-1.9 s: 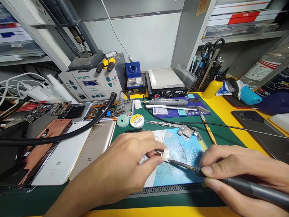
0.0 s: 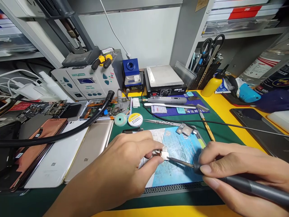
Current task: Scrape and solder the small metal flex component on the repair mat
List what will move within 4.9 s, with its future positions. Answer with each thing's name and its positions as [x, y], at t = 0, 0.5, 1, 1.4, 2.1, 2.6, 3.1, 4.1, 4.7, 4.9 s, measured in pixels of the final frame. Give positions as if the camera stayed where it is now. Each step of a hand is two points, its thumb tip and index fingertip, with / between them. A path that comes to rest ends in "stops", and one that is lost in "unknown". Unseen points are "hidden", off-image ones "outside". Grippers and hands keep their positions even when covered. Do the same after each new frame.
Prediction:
grey soldering iron: [235, 181] [236, 180] [236, 177] [229, 138] [237, 143] [228, 144] [221, 139] [223, 141] stops
left hand: [158, 155]/[168, 153] [158, 154]/[165, 157] [158, 156]/[164, 159] [158, 155]/[168, 154] stops
right hand: [204, 172]/[208, 181] [203, 170]/[207, 178] [205, 170]/[213, 176] [199, 138]/[206, 154] [212, 146]/[211, 150] [206, 144]/[205, 151] [205, 144]/[211, 154] [205, 140]/[212, 155] stops

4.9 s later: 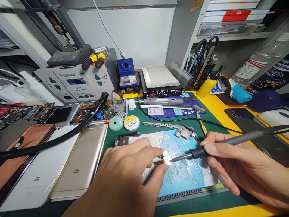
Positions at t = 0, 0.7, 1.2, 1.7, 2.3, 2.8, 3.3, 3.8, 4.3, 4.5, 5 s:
grey soldering iron: [221, 144] [223, 143] [230, 142] [233, 140] [229, 141] [252, 135] [234, 98] [177, 89] [121, 65] [118, 73] [132, 87]
small metal flex component: [165, 159] [165, 159] [165, 158] [162, 154] [161, 158] [160, 158] [162, 165] stops
left hand: [158, 163]/[166, 158] [160, 163]/[166, 159] [157, 162]/[168, 154] [154, 157]/[166, 150] [154, 161]/[164, 158] [159, 164]/[163, 158] [160, 184]/[155, 159] unknown
right hand: [203, 142]/[212, 158] [205, 141]/[217, 158] [212, 141]/[214, 147] [213, 143]/[213, 148] [209, 140]/[212, 146] [227, 141]/[236, 142] [206, 98]/[213, 108] [149, 106]/[146, 110] [227, 99]/[210, 97] [244, 114]/[240, 107] [253, 141]/[259, 138]

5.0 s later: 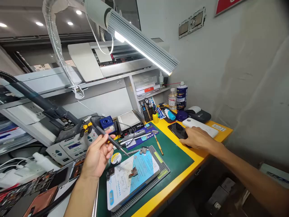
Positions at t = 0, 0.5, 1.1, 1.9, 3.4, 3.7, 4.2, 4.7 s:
grey soldering iron: [108, 137] [107, 137] [109, 136] [106, 131] [119, 131] stops
gold-handled craft knife: [158, 144] [158, 144] [158, 144] [158, 144] [142, 141] stops
black smartphone: [181, 133] [181, 131] [182, 130] [171, 139] stops
left hand: [108, 135]/[111, 130] [106, 135]/[109, 129] [111, 134]/[112, 129] [111, 130]/[113, 125] [126, 134]/[126, 131] [125, 135]/[127, 135] [125, 134]/[127, 138] [126, 134]/[126, 138]
right hand: [182, 138]/[185, 135] [180, 129]/[182, 134] [184, 132]/[187, 133] [166, 140]/[162, 134] [132, 152]/[137, 152] [134, 153]/[136, 155] stops

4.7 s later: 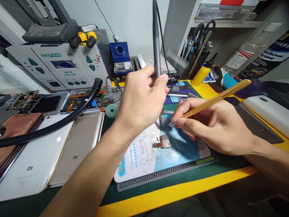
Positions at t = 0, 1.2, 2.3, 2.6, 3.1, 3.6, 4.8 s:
grey soldering iron: [157, 61] [158, 62] [158, 66] [160, 66] stops
left hand: [166, 76]/[168, 84] [169, 74]/[169, 84] [167, 76]/[171, 83] [168, 78]/[173, 79] [168, 78]/[173, 78] [167, 79]/[172, 87] [169, 78]/[173, 86]

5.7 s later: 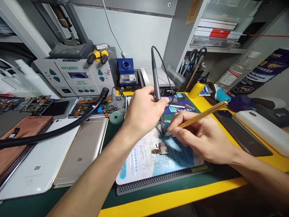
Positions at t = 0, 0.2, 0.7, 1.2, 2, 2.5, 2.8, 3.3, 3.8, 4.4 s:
left hand: [167, 99]/[166, 99] [166, 99]/[167, 94] [166, 99]/[168, 99] [166, 98]/[163, 103] [167, 100]/[166, 101] [170, 100]/[164, 96] [171, 100]/[164, 96] [170, 99]/[167, 96] [169, 99]/[166, 101] [166, 100]/[166, 106]
right hand: [171, 130]/[173, 135] [174, 125]/[178, 132] [173, 129]/[176, 134] [173, 131]/[176, 135] [174, 127]/[177, 133] [169, 130]/[173, 135] [171, 132]/[175, 137] [177, 120]/[180, 124] [179, 122]/[180, 125] [173, 126]/[176, 130]

